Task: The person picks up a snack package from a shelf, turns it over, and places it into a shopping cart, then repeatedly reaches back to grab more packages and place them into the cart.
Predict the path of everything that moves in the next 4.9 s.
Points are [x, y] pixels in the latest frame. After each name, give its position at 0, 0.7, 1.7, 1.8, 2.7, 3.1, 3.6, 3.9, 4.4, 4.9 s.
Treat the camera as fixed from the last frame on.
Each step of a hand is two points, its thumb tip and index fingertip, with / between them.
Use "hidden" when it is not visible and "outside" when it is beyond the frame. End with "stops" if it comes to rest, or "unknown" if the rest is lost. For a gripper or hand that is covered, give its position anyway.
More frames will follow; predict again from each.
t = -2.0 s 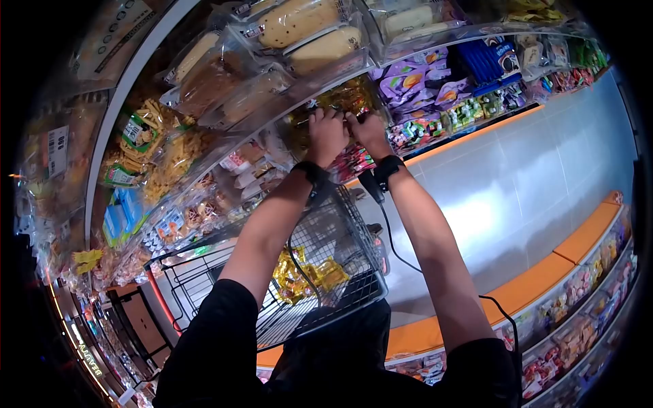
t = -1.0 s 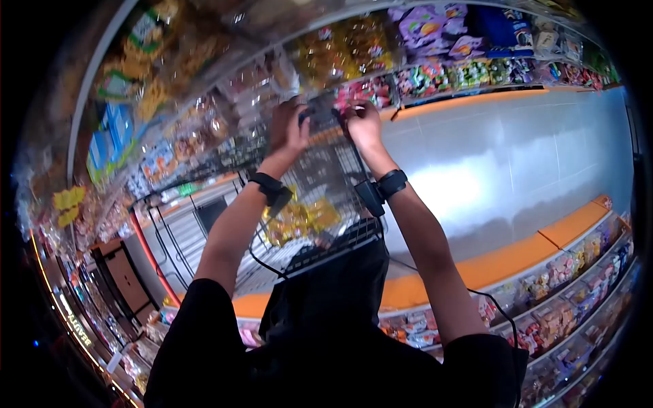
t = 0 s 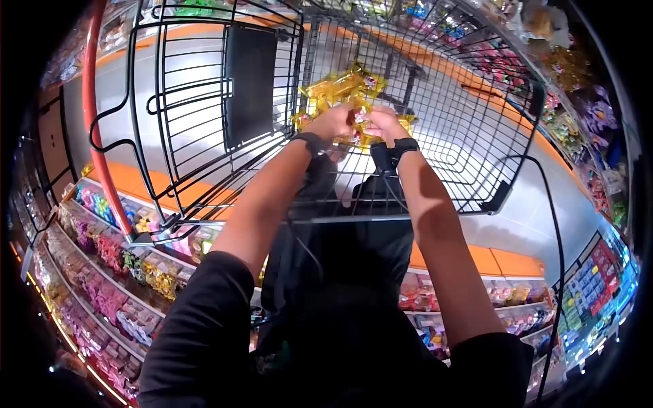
gold snack packet: [358, 119] [545, 203] hidden hidden hidden hidden hidden hidden [600, 120] [579, 92]
left hand: [355, 130]/[356, 114] [540, 208]/[560, 116] unknown
right hand: [361, 114]/[361, 112] [593, 200]/[569, 153] unknown

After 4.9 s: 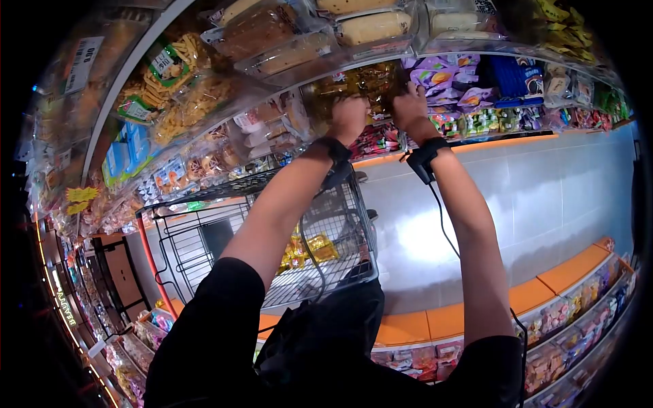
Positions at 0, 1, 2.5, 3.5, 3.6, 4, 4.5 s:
gold snack packet: [380, 105] [386, 114] [369, 110] [355, 113] [352, 114] [361, 116] hidden
left hand: [367, 110]/[367, 109] [379, 120]/[382, 117] [349, 117]/[353, 111] [338, 123]/[338, 114] [335, 125]/[336, 116] [324, 138]/[327, 124] [262, 238]/[257, 231]
right hand: [400, 113]/[401, 109] [394, 130]/[401, 103] [393, 117]/[390, 102] [372, 116]/[364, 110] [366, 116]/[360, 111] [353, 140]/[349, 131] [278, 225]/[284, 220]

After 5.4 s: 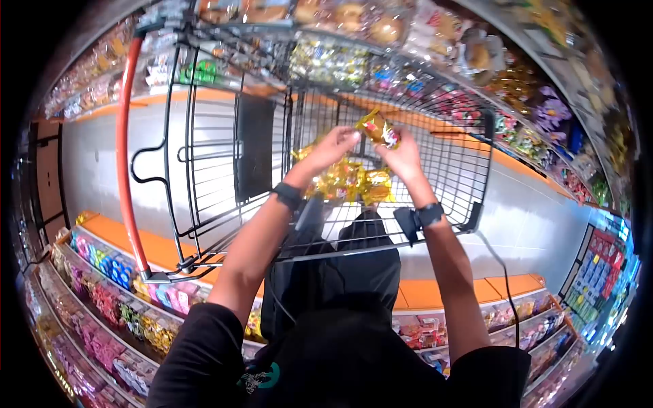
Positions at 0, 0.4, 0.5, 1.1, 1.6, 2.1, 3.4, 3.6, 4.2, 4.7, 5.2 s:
gold snack packet: [379, 130] [476, 158] [530, 173] [599, 221] [576, 193] [543, 127] [530, 87] hidden hidden hidden hidden
gold snack packet: hidden hidden hidden hidden hidden hidden hidden hidden [326, 141] [335, 143] [399, 150]
left hand: [359, 137]/[351, 131] [470, 148]/[468, 130] [524, 164]/[522, 139] [610, 214]/[600, 198] [581, 176]/[574, 170] [540, 112]/[534, 101] [518, 101]/[529, 86] [474, 127]/[484, 117] [324, 154]/[319, 139] [313, 122]/[309, 111] [371, 128]/[362, 113]
right hand: [376, 146]/[392, 132] [470, 185]/[501, 150] [537, 209]/[539, 167] [606, 222]/[605, 215] [574, 211]/[577, 185] [543, 141]/[547, 132] [527, 90]/[535, 82] [492, 112]/[493, 104] [322, 135]/[327, 145] [340, 128]/[328, 135] [440, 154]/[411, 137]

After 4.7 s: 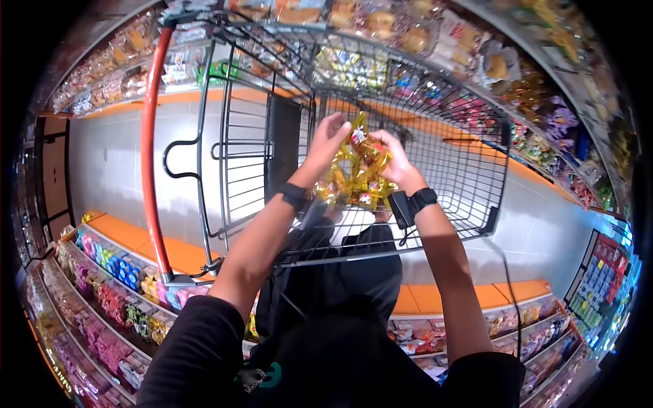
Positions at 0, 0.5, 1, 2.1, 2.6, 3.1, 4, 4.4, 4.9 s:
gold snack packet: [367, 147] [450, 155] [585, 200] [575, 162] [572, 139] [541, 96] [527, 84] [519, 75] hidden
left hand: [349, 126]/[341, 114] [431, 134]/[419, 120] [577, 207]/[578, 178] [566, 166]/[559, 163] [571, 132]/[561, 122] [545, 87]/[547, 77] [527, 85]/[529, 66] [522, 88]/[524, 66] [528, 91]/[524, 62]
right hand: [373, 133]/[361, 139] [486, 160]/[458, 144] [603, 211]/[593, 188] [586, 166]/[578, 159] [581, 146]/[573, 140] [541, 92]/[544, 88] [531, 74]/[528, 65] [524, 62]/[521, 58] [533, 67]/[531, 64]

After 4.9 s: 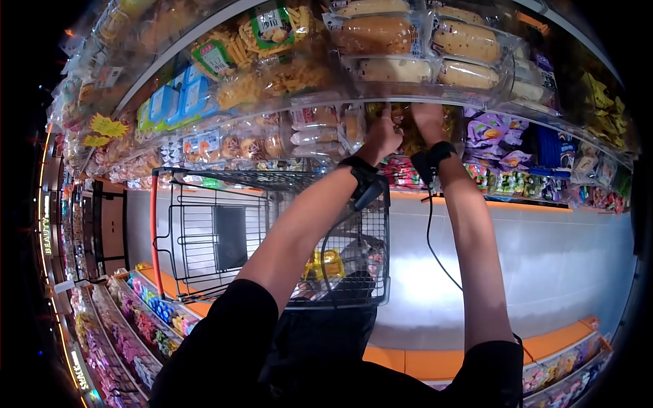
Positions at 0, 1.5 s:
left hand: [398, 131]/[381, 101] [372, 162]/[373, 155]
right hand: [409, 93]/[416, 89] [405, 124]/[411, 125]

